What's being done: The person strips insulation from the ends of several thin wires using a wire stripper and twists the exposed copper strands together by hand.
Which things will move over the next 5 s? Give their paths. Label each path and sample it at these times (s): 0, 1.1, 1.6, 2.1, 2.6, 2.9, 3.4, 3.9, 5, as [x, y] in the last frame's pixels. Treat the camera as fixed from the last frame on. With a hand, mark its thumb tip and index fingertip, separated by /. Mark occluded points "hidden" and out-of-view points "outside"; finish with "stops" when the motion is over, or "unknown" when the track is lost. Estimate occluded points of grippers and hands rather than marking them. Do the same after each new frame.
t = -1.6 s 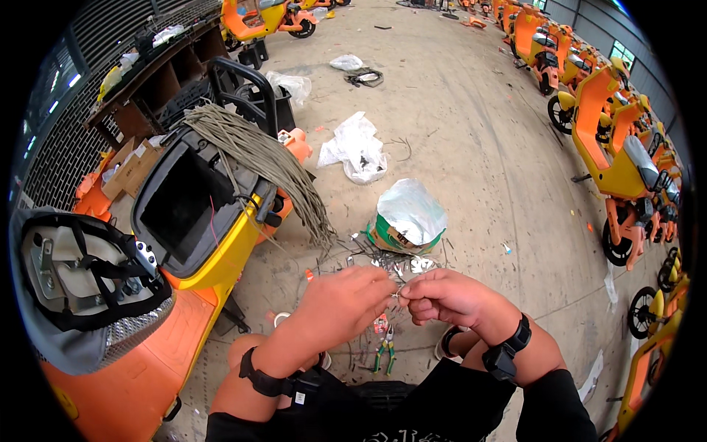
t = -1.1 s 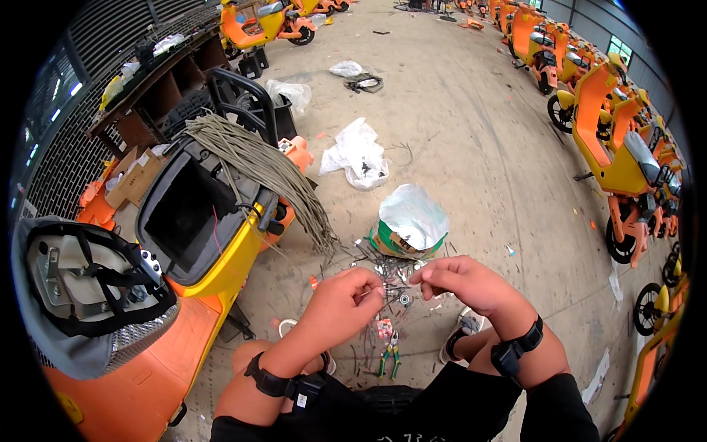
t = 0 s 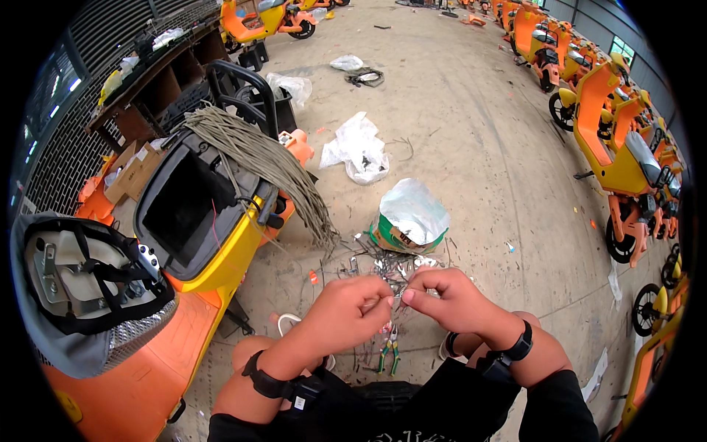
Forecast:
left hand: [390, 305]/[385, 303] [379, 288]/[382, 294] [393, 304]/[389, 308] [387, 312]/[398, 297] [388, 297]/[390, 301] [388, 301]/[391, 311] [386, 306]/[389, 312] [391, 322]/[390, 318] [397, 306]/[401, 317]
right hand: [406, 303]/[406, 301] [420, 294]/[424, 254] [407, 303]/[410, 298] [413, 295]/[412, 308] [406, 315]/[405, 274] [410, 307]/[406, 297] [407, 311]/[406, 302] [411, 297]/[409, 310] [414, 313]/[408, 296]

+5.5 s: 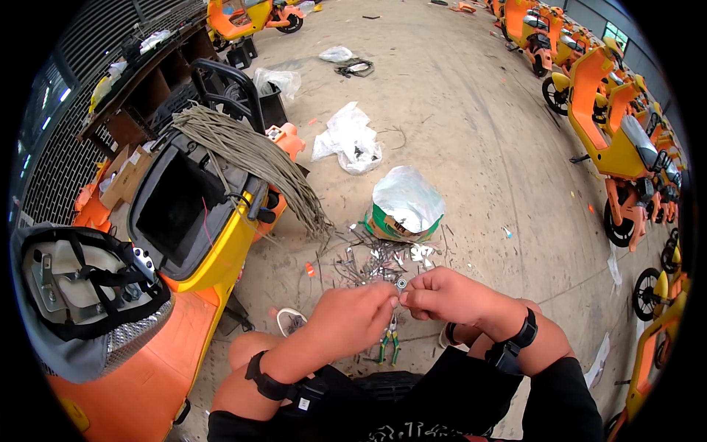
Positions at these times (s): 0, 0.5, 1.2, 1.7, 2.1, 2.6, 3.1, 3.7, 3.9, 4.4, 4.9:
left hand: [393, 305]/[388, 302] [394, 303]/[392, 293] [384, 291]/[387, 299] [394, 308]/[395, 298] [400, 298]/[395, 288] [387, 291]/[390, 295] [392, 299]/[388, 298] [394, 296]/[389, 289] [389, 295]/[390, 293] [390, 300]/[389, 306] [393, 302]/[391, 295]
right hand: [404, 299]/[413, 309] [405, 291]/[408, 306] [406, 297]/[403, 286] [404, 286]/[409, 302] [403, 285]/[407, 299] [404, 302]/[396, 283] [401, 292]/[404, 300] [401, 288]/[403, 293] [399, 297]/[399, 273] [400, 304]/[401, 294] [401, 285]/[409, 306]

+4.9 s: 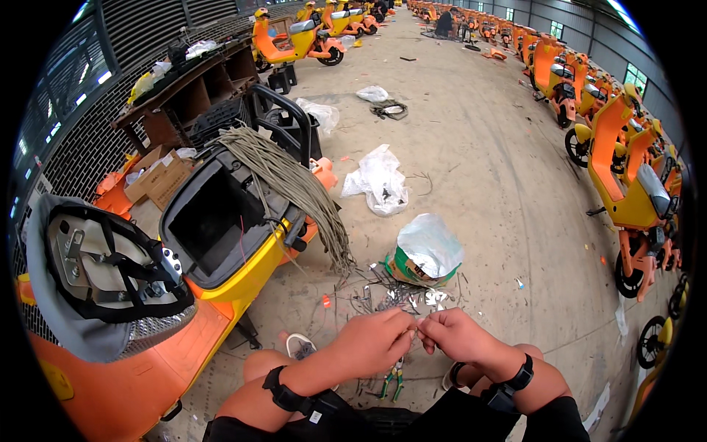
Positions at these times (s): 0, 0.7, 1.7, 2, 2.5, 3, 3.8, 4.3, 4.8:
left hand: [410, 337]/[409, 331] [406, 331]/[406, 331] [415, 336]/[411, 326] [411, 331]/[409, 325] [408, 336]/[409, 341] [413, 342]/[411, 331] [409, 335]/[408, 342] [411, 345]/[404, 341] [400, 319]/[403, 325]
right hand: [418, 323]/[422, 343] [411, 339]/[416, 321] [423, 316]/[421, 332] [422, 320]/[421, 324] [419, 342]/[420, 330] [423, 316]/[426, 339] [419, 344]/[419, 330] [421, 319]/[424, 342] [421, 330]/[426, 284]

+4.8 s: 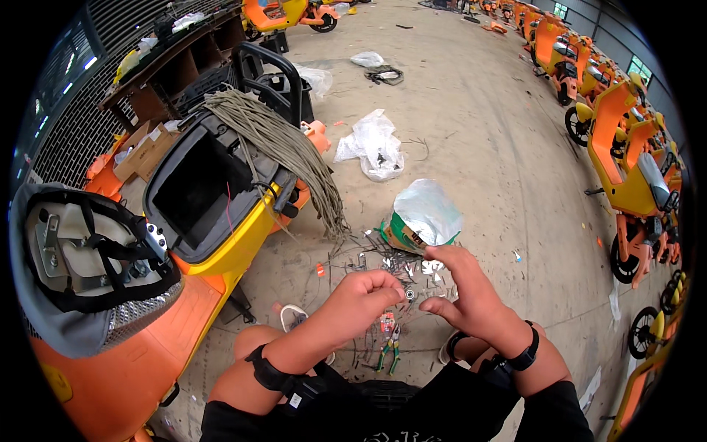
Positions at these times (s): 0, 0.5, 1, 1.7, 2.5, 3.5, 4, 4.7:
left hand: [400, 291]/[403, 298] [408, 306]/[408, 313] [402, 302]/[397, 299] [404, 303]/[404, 309] [401, 299]/[403, 303] [403, 303]/[406, 310] [402, 306]/[398, 300] [405, 304]/[404, 308]
right hand: [422, 303]/[429, 252] [419, 308]/[422, 302] [421, 286]/[422, 305] [416, 304]/[422, 298] [416, 305]/[417, 290] [418, 307]/[424, 297] [417, 297]/[418, 315] [413, 308]/[414, 300]

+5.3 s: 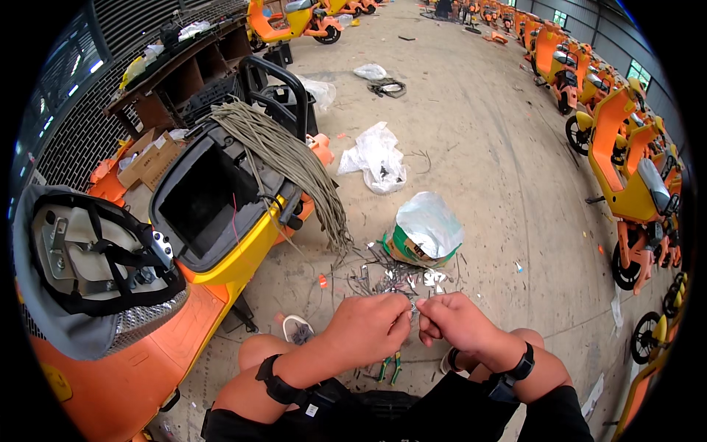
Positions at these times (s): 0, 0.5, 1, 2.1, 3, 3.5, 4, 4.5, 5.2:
thin red wire: [413, 306] [408, 301] [408, 302] [414, 306] [378, 282] [406, 290] [392, 275] [382, 267] [373, 260]
left hand: [407, 317]/[401, 314] [410, 308]/[410, 311] [403, 296]/[408, 311] [407, 306]/[406, 321] [369, 289]/[375, 298] [402, 294]/[408, 301] [387, 277]/[399, 284] [380, 274]/[391, 282] [366, 265]/[377, 269]
right hand: [418, 304]/[417, 324] [417, 318]/[412, 300] [417, 308]/[417, 299] [477, 252]/[471, 256] [382, 365]/[391, 371] [374, 374]/[379, 372] [375, 376]/[377, 375] [375, 375]/[377, 377] [377, 371]/[380, 374]

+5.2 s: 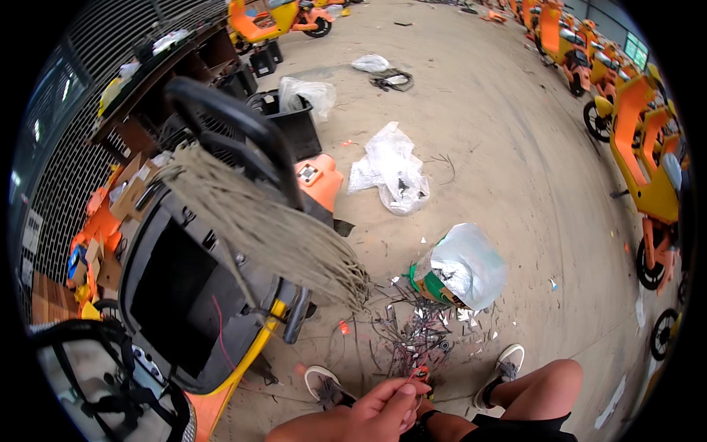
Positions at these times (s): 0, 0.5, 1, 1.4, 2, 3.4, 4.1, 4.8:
thin red wire: [418, 378] [429, 378] [449, 357] [463, 357] [434, 392] [436, 410] [437, 408] [424, 392]
green and yellow pliers: [426, 390] [428, 386] [474, 362] [511, 376] outside outside outside [467, 437]
left hand: [409, 388]/[423, 388] [420, 392]/[436, 389] [440, 367]/[453, 358] [455, 371]/[471, 357] [415, 409]/[436, 397] [426, 416]/[437, 419] [430, 414]/[436, 417] [428, 400]/[423, 397]
right hand: [408, 404]/[411, 405] [413, 405]/[417, 399] [479, 365]/[483, 367] [527, 380]/[528, 394] outside outside outside outside/[470, 427]

